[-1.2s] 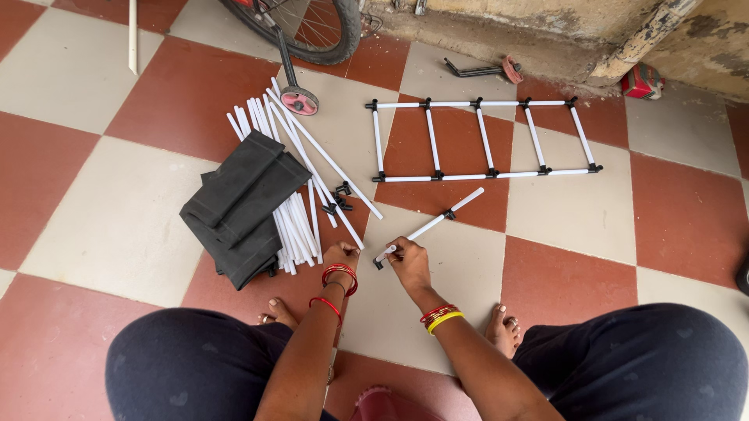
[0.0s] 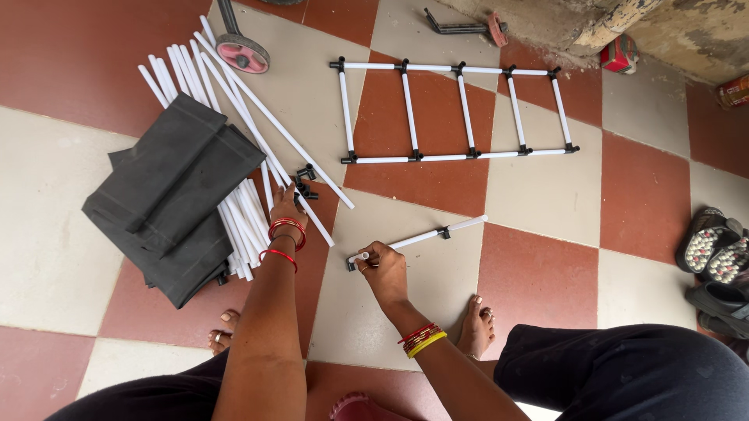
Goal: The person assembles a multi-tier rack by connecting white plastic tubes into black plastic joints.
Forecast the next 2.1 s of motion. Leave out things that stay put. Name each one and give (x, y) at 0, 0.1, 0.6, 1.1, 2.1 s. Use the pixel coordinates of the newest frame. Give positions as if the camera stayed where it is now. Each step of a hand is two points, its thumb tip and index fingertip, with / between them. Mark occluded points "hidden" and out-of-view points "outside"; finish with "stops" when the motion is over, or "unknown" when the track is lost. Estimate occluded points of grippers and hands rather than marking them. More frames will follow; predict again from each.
partial frame of white tubes and black joints: (414, 240) (414, 238) (413, 238) (420, 250) (437, 269)
black plastic joint: hidden hidden (304, 223) (324, 225) (356, 270)
left hand: (300, 212)/(291, 184) (302, 209)/(294, 184) (307, 228)/(303, 220) (322, 225)/(316, 219) (354, 261)/(342, 254)
right hand: (357, 262)/(361, 258) (358, 262)/(362, 259) (359, 262)/(363, 258) (360, 270)/(363, 264) (367, 297)/(364, 257)

